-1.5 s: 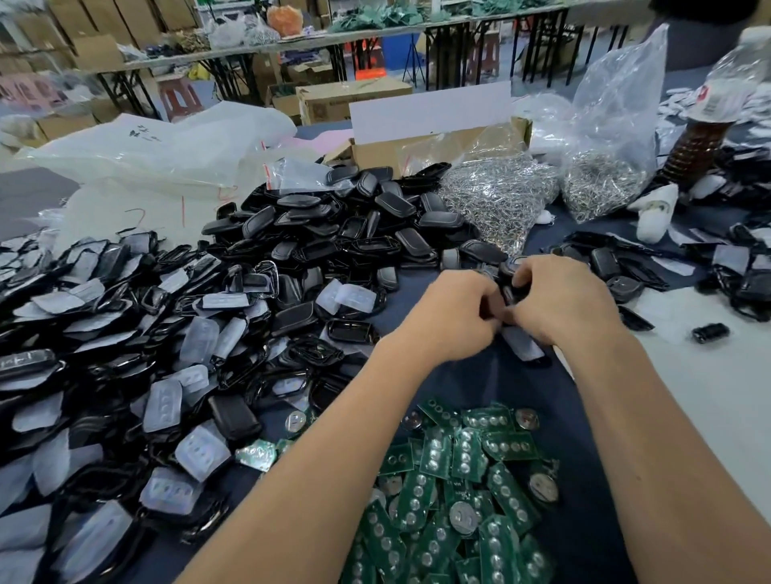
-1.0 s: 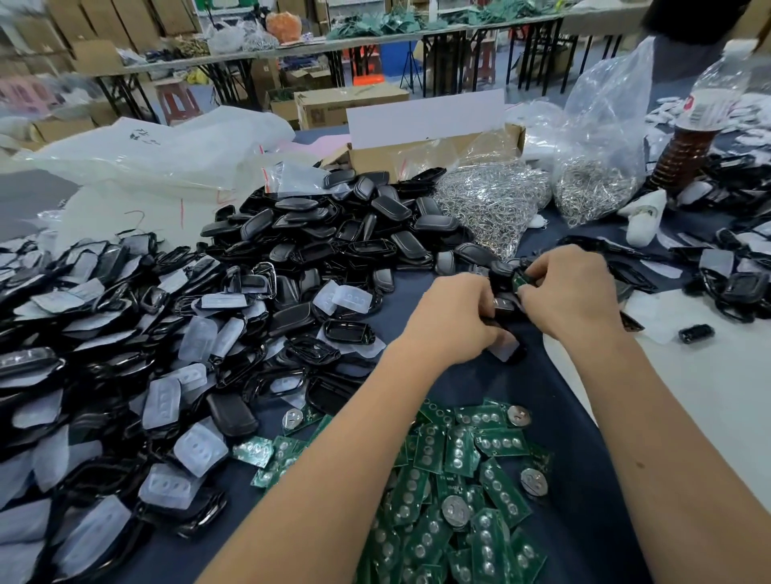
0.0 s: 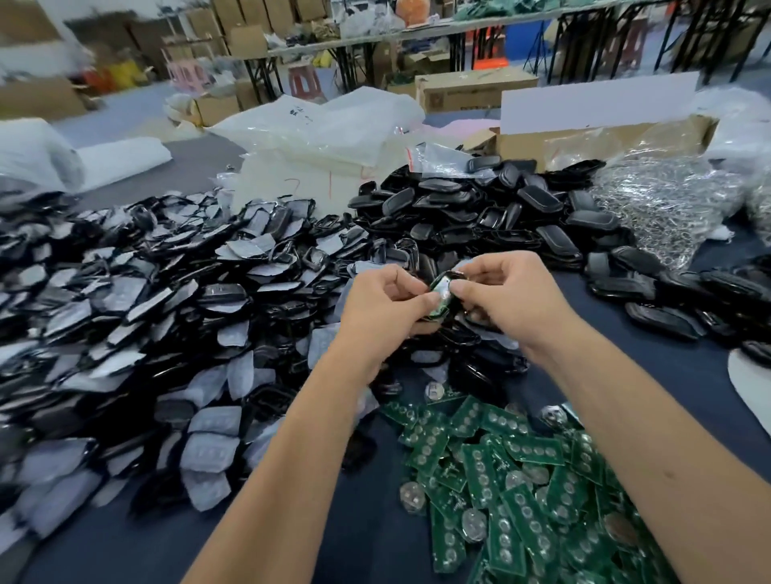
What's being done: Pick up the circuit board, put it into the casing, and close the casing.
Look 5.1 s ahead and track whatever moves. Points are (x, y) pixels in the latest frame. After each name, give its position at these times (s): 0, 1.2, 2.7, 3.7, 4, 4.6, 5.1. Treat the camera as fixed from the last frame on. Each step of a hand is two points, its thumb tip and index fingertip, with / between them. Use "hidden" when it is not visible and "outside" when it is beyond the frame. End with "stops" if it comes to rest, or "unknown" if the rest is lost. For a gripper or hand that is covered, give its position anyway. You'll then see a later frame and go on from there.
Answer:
green circuit board: (440, 299) (200, 264) (472, 334) (478, 329) (473, 313) (458, 292) (475, 292)
black key fob casing half: (441, 297) (196, 263) (472, 337) (473, 317) (473, 312) (460, 292) (475, 293)
black key fob cover with button pad: hidden hidden (501, 282) (526, 278) (524, 280) (499, 296) (503, 299)
left hand: (436, 300)/(423, 302) (188, 252)/(179, 261) (488, 294)/(488, 300) (481, 301)/(462, 296) (480, 312)/(475, 296) (454, 300)/(452, 276) (472, 296)/(472, 285)
right hand: (452, 289)/(452, 284) (277, 281)/(270, 293) (514, 292)/(508, 263) (540, 267)/(529, 262) (545, 271)/(524, 258) (517, 290)/(497, 274) (511, 291)/(504, 275)

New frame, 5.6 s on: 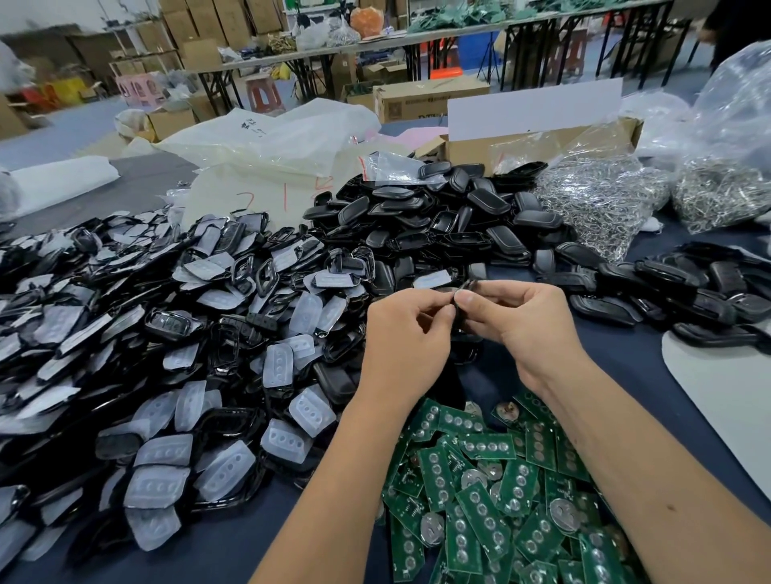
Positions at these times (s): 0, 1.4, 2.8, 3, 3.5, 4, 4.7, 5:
black key fob casing half: (455, 301) (446, 315) (441, 295) (442, 296) (450, 298) (451, 296) stops
black key fob cover with button pad: (460, 293) (446, 311) (441, 292) (441, 292) (450, 296) (450, 293) (446, 291) (447, 287)
left hand: (451, 306)/(462, 295) (439, 331)/(437, 304) (452, 310)/(441, 295) (452, 311)/(443, 296) (443, 305)/(438, 291) (444, 305)/(441, 293) (435, 298)/(437, 297) (438, 295)/(436, 301)
right hand: (458, 296)/(461, 291) (448, 322)/(448, 304) (460, 283)/(463, 309) (460, 281)/(468, 309) (469, 282)/(469, 309) (452, 314)/(447, 292) (446, 315)/(436, 279) (453, 308)/(444, 276)

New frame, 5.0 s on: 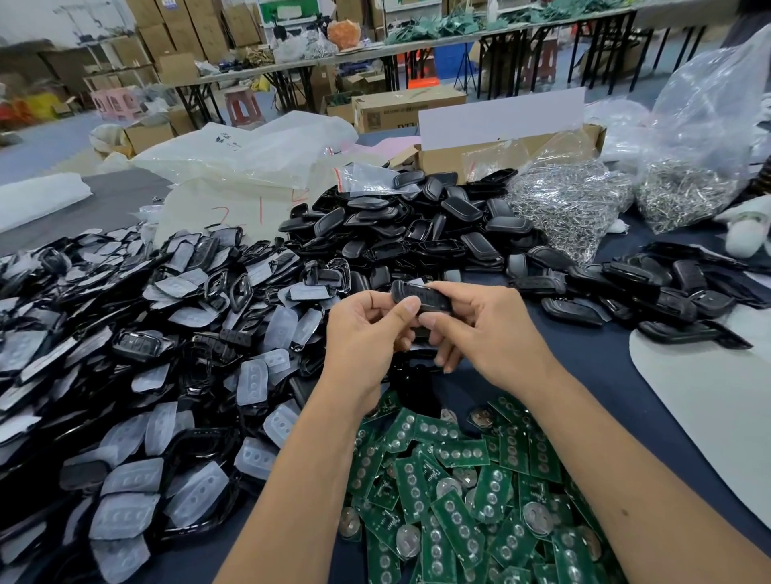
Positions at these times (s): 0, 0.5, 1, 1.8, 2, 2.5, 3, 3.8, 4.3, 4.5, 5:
black key fob casing half: (420, 300) (428, 292) (429, 292) (529, 268) (560, 265) hidden hidden hidden hidden hidden hidden
black key fob cover with button pad: (420, 296) (427, 289) (429, 290) (528, 265) (559, 262) (567, 281) stops
green circuit board: hidden hidden hidden hidden hidden hidden (471, 331) (435, 296) (432, 294) (423, 303) (416, 315)
black key fob casing half: hidden hidden hidden hidden hidden hidden (431, 247) (411, 299) (412, 305) (413, 310) (410, 318)
left hand: (412, 304)/(410, 310) (415, 295)/(419, 296) (409, 294)/(422, 295) (509, 273)/(509, 274) (531, 250)/(536, 263) (445, 264)/(443, 244) (432, 249)/(426, 243) (400, 306)/(401, 302) (400, 305)/(406, 297) (394, 304)/(416, 299) (395, 305)/(419, 302)
right hand: (426, 316)/(415, 285) (435, 307)/(429, 275) (426, 309)/(438, 284) (520, 257)/(529, 245) (564, 250)/(591, 235) (473, 388)/(511, 380) (459, 313)/(472, 319) (446, 290)/(454, 298) (451, 282)/(457, 299) (439, 289)/(443, 300) (431, 305)/(441, 312)

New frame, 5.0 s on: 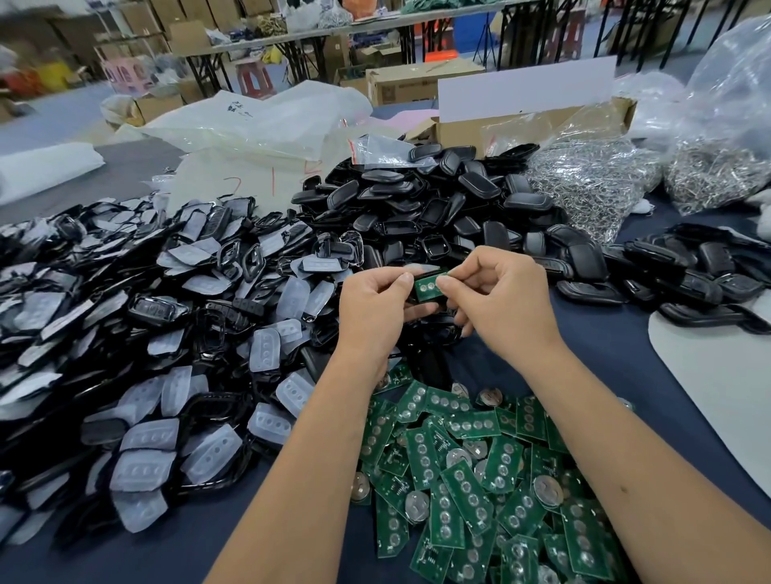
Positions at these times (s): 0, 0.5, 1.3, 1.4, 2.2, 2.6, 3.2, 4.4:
green circuit board: (430, 288) (435, 289) (269, 264) (272, 264) (431, 325) stops
black key fob casing half: (424, 290) (430, 286) (256, 261) (258, 260) (433, 328) stops
black key fob cover with button pad: hidden hidden (319, 262) (318, 263) (444, 288) (461, 266) (452, 263) (453, 258)
left hand: (407, 278)/(432, 275) (428, 291)/(433, 275) (262, 253)/(264, 246) (263, 250)/(270, 249) (417, 270)/(425, 262) (435, 280)/(441, 281) (434, 286)/(438, 280) (435, 288)/(434, 288)
right hand: (445, 279)/(455, 286) (438, 278)/(475, 281) (317, 264)/(308, 250) (329, 264)/(312, 260) (448, 287)/(441, 278) (465, 260)/(469, 251) (464, 263)/(465, 241) (444, 265)/(451, 257)

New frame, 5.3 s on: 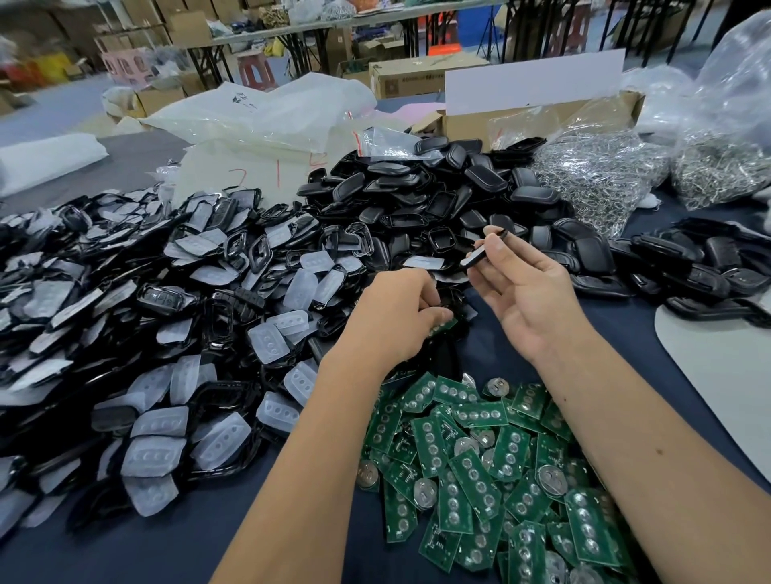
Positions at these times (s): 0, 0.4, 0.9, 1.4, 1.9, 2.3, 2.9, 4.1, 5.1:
green circuit board: (443, 325) (406, 269) (411, 274) (406, 278) (422, 288) (419, 290) (402, 261) hidden hidden
black key fob casing half: (445, 328) (406, 269) (411, 274) (406, 280) (423, 291) (420, 294) (404, 262) (441, 265) (449, 279)
black key fob cover with button pad: (479, 253) (465, 256) (448, 274) (455, 258) (454, 259) (453, 260) (457, 264) (446, 260) (449, 276)
left hand: (446, 311)/(434, 308) (397, 255)/(401, 270) (411, 276)/(413, 280) (402, 286)/(415, 261) (429, 266)/(441, 270) (435, 269)/(441, 275) (405, 268)/(405, 231) (441, 276)/(440, 271) (434, 298)/(443, 275)
right hand: (488, 244)/(482, 234) (478, 249)/(462, 237) (459, 267)/(447, 254) (465, 260)/(455, 230) (463, 265)/(452, 230) (460, 266)/(450, 230) (467, 262)/(457, 242) (452, 272)/(454, 260) (446, 291)/(446, 261)

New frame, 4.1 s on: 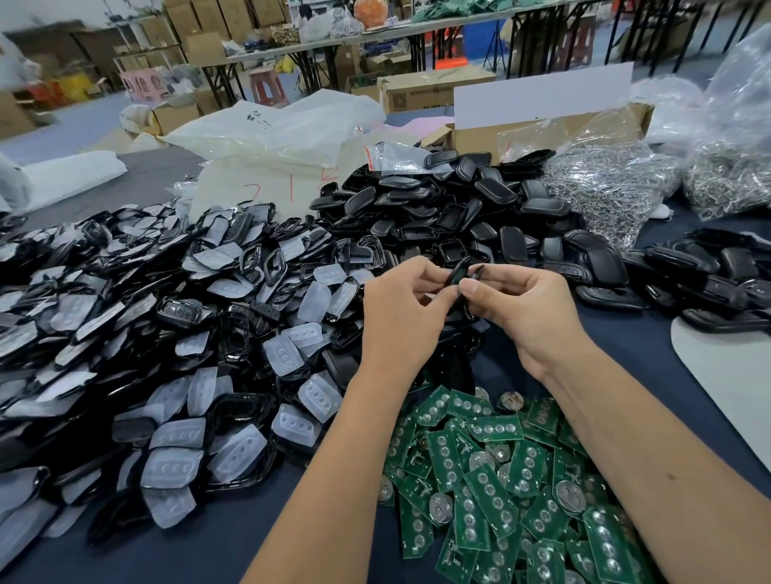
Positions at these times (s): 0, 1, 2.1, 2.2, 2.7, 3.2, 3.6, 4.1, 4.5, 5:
black key fob casing half: (454, 278) (461, 292) (448, 276) (449, 276) (451, 284) (458, 287) (551, 270) (559, 276) hidden hidden
black key fob cover with button pad: (459, 273) (461, 288) (448, 273) (450, 273) (451, 280) (458, 283) (551, 267) (559, 273) hidden hidden
left hand: (454, 288)/(453, 284) (447, 310)/(456, 288) (463, 304)/(449, 287) (463, 302)/(452, 285) (448, 292)/(433, 267) (448, 292)/(430, 287) (531, 279)/(529, 274) (506, 268)/(520, 251) (457, 262)/(449, 250) (467, 262)/(454, 233)
right hand: (465, 285)/(466, 272) (459, 304)/(458, 274) (470, 273)/(465, 289) (471, 275)/(469, 293) (466, 277)/(468, 290) (473, 276)/(470, 279) (571, 244)/(575, 247) (608, 242)/(610, 217) (482, 307)/(491, 317) (459, 370)/(482, 356)

